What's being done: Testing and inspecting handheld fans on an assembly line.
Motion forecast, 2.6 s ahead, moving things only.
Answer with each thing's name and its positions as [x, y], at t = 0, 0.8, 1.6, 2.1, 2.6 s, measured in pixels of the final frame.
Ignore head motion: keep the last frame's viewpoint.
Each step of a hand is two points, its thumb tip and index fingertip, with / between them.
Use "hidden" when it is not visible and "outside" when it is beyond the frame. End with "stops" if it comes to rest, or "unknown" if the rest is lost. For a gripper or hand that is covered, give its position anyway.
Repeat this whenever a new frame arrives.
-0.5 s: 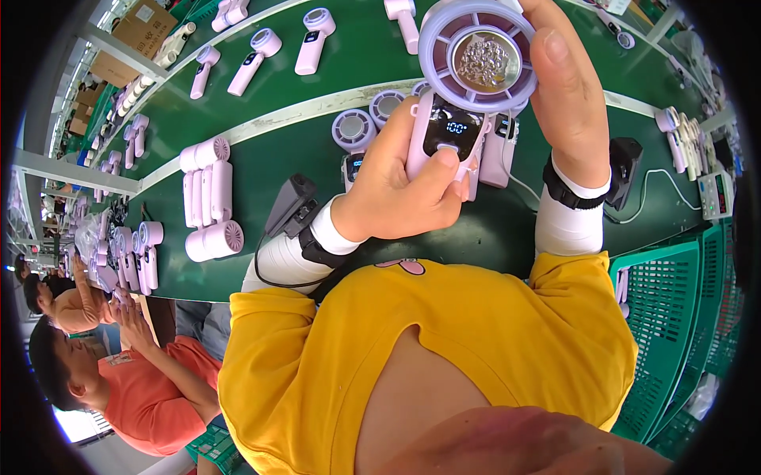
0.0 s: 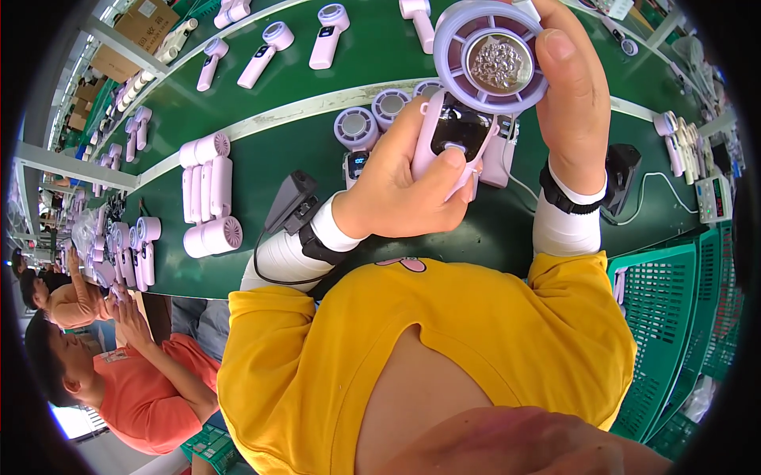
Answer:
right hand: [612, 115]/[563, 23] [613, 108]/[565, 24] [612, 99]/[564, 23] [604, 64]/outside unknown

